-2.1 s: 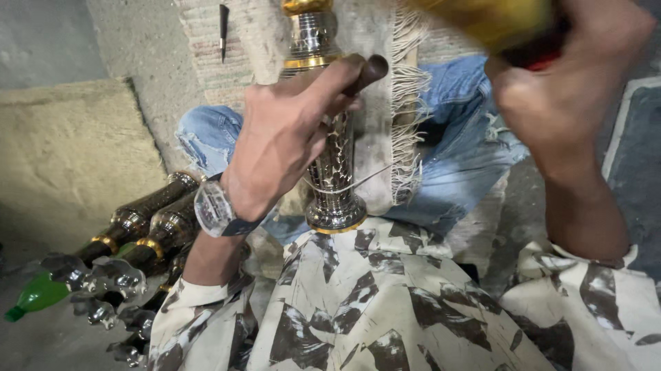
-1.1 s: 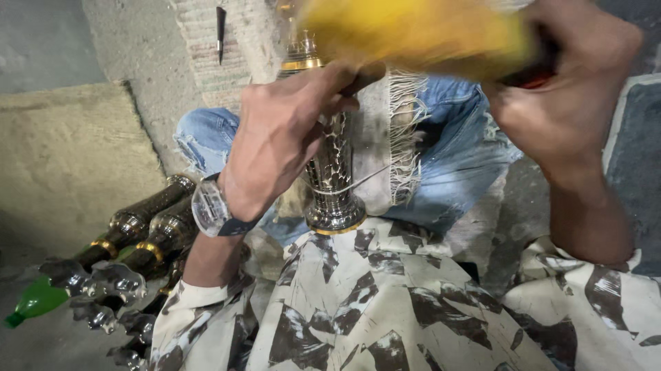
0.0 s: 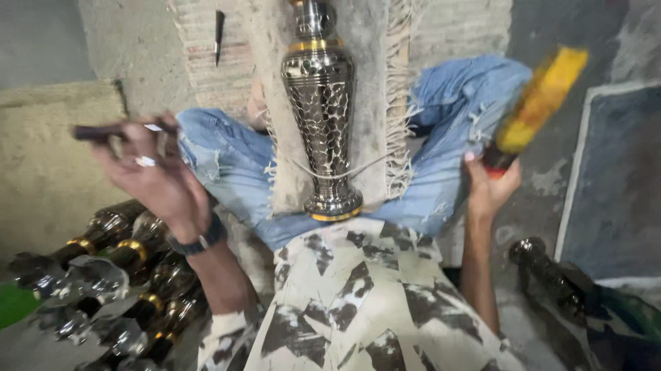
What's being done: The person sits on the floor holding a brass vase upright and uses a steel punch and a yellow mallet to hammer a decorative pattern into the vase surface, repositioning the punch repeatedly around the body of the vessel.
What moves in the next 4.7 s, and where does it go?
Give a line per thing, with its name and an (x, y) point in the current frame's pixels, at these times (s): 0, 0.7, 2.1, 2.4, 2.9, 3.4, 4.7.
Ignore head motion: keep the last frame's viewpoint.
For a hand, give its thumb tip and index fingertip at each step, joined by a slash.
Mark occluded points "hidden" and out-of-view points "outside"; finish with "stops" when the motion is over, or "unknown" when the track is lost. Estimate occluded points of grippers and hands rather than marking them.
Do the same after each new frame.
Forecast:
dark steel punch: (122, 132) (284, 81) (344, 70) (350, 68) (356, 60) (309, 75) (349, 68)
yellow taped mallet: (533, 111) (564, 98) (424, 33) (451, 28) (574, 34) hidden (543, 44)
left hand: (132, 127)/(112, 120) (311, 89)/(282, 58) (325, 91)/(337, 29) (342, 79)/(343, 49) (349, 81)/(343, 38) (342, 80)/(313, 42) (351, 82)/(333, 44)
right hand: (469, 140)/(496, 131) (483, 152)/(509, 144) (516, 83)/(522, 24) (519, 89)/(519, 24) (507, 89)/(511, 28) (535, 93)/(538, 33) (506, 93)/(484, 22)

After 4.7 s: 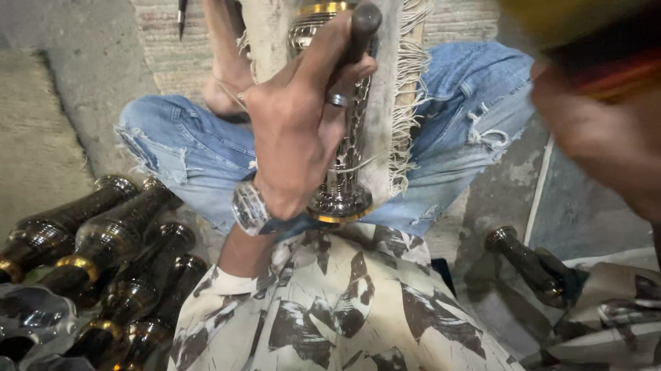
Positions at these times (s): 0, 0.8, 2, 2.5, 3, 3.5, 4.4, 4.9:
dark steel punch: (353, 46) (353, 53) (354, 52) (357, 43) (362, 45) (362, 57) (363, 45) (355, 58)
yellow taped mallet: (578, 26) (462, 24) (458, 20) (497, 16) (617, 28) (466, 29) (603, 32) (458, 28)
left hand: (351, 64)/(339, 15) (343, 65)/(353, 9) (342, 68)/(345, 24) (349, 63)/(348, 18) (377, 63)/(355, 10) (362, 67)/(355, 25) (356, 67)/(348, 22) (344, 74)/(349, 29)
right hand: (531, 79)/outside (540, 80)/(530, 33) (553, 103)/(550, 63) (546, 98)/(555, 70) (567, 82)/(577, 79) (537, 93)/(539, 33) (549, 101)/(545, 42) (542, 102)/(536, 45)

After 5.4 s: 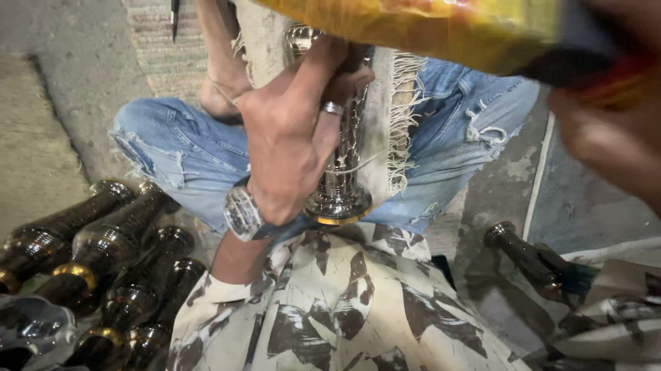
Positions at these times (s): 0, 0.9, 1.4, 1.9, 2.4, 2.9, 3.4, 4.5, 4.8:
dark steel punch: (352, 59) (338, 70) (339, 70) (340, 66) (342, 64) (342, 58) (100, 130) (400, 121) (392, 119)
yellow taped mallet: (460, 29) (470, 46) (444, 42) (455, 42) (489, 47) (508, 64) (614, 177) (639, 53) (651, 8)
left hand: (352, 69)/(342, 32) (330, 82)/(333, 58) (331, 83)/(327, 35) (329, 76)/(332, 43) (325, 82)/(328, 44) (320, 85)/(324, 49) (113, 125)/(95, 121) (378, 134)/(396, 98) (376, 138)/(384, 106)
right hand: (543, 96)/(536, 40) (568, 118)/(562, 83) (583, 123)/(569, 98) (553, 125)/(537, 73) (543, 124)/(537, 43) (537, 152)/(531, 69) (491, 179)/(546, 148) (532, 106)/(581, 79) (550, 77)/(588, 53)

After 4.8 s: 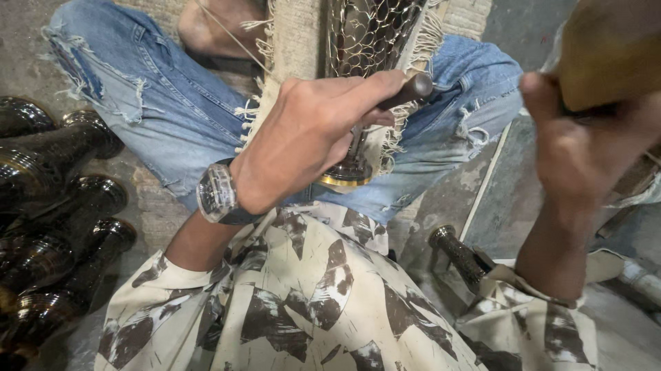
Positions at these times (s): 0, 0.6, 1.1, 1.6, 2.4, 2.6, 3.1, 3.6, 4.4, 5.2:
dark steel punch: (398, 96) (388, 103) (399, 98) (399, 101) (391, 106) (402, 103) (402, 105) (402, 106) (390, 110) (399, 106)
yellow taped mallet: (615, 54) (478, 70) (526, 57) (598, 53) (479, 74) (528, 64) (491, 88) (593, 80) (472, 78) (596, 75)
left hand: (375, 114)/(396, 80) (359, 114)/(394, 82) (353, 111)/(406, 70) (345, 114)/(396, 89) (341, 115)/(394, 101) (349, 104)/(413, 78) (351, 115)/(396, 100) (342, 115)/(392, 89) (351, 111)/(398, 89) (345, 108)/(412, 81)
right hand: (525, 96)/(560, 81) (519, 88)/(540, 70) (513, 79)/(540, 64) (502, 86)/(554, 51) (529, 89)/(547, 70) (519, 100)/(539, 87) (517, 92)/(540, 70) (520, 99)/(565, 56) (516, 96)/(534, 83) (512, 80)/(544, 63)

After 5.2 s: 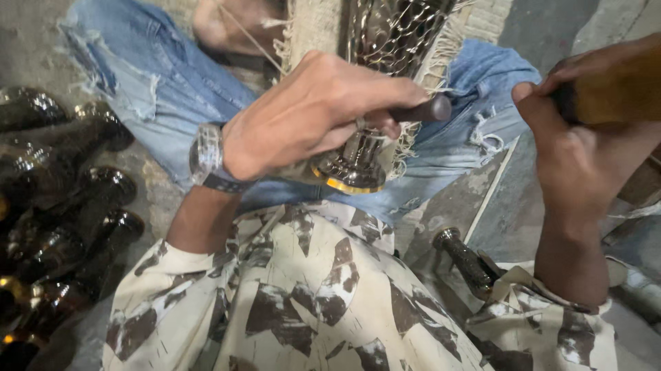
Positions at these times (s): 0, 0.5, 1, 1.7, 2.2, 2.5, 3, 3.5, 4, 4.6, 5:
dark steel punch: (413, 111) (395, 117) (398, 119) (400, 120) (404, 106) (403, 107) (387, 112) hidden hidden (393, 109) (393, 109)
yellow taped mallet: (618, 87) (491, 92) (500, 90) (605, 92) (631, 71) (616, 70) (492, 83) (482, 85) (487, 99) (538, 100) (501, 99)
left hand: (358, 110)/(428, 87) (347, 119)/(403, 96) (353, 116)/(411, 93) (344, 121)/(402, 96) (351, 116)/(400, 90) (356, 110)/(399, 93) (345, 120)/(397, 88) (341, 116)/(397, 87) (338, 118)/(379, 112) (344, 122)/(376, 107) (347, 126)/(386, 92)
right hand: (529, 87)/(564, 72) (535, 113)/(567, 93) (533, 108)/(570, 78) (543, 105)/(583, 88) (552, 114)/(581, 93) (558, 111)/(573, 86) (566, 109)/(582, 74) (551, 110)/(582, 73) (565, 120)/(570, 83) (586, 123)/(598, 104) (573, 118)/(583, 97)

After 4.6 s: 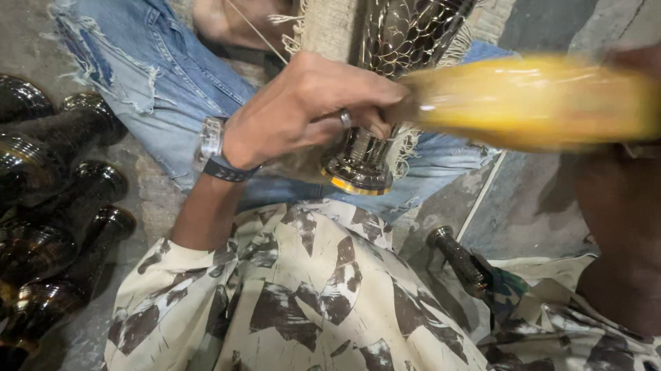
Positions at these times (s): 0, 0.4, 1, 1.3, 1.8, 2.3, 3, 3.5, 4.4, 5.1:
dark steel punch: (397, 109) (397, 108) (399, 107) (396, 106) (393, 105) (389, 103) (392, 102) (362, 83) (277, 30) (417, 93)
yellow taped mallet: (537, 103) (502, 102) (634, 115) (491, 97) (498, 105) (528, 96) (563, 72) (492, 94) outside (601, 50)
left hand: (347, 121)/(380, 106) (351, 125)/(392, 92) (360, 122)/(393, 96) (341, 130)/(390, 91) (352, 111)/(384, 106) (363, 123)/(378, 103) (359, 105)/(402, 81) (344, 116)/(387, 85) (343, 71)/(358, 47) (352, 100)/(418, 72)
right hand: (583, 127)/(596, 109) (571, 122)/(581, 102) (571, 124)/(595, 97) (558, 126)/(581, 109) (579, 133)/(594, 94) (573, 123)/(594, 107) (575, 128)/(593, 96) (575, 132)/(584, 86) (588, 131)/(592, 115) (594, 137)/(594, 126)

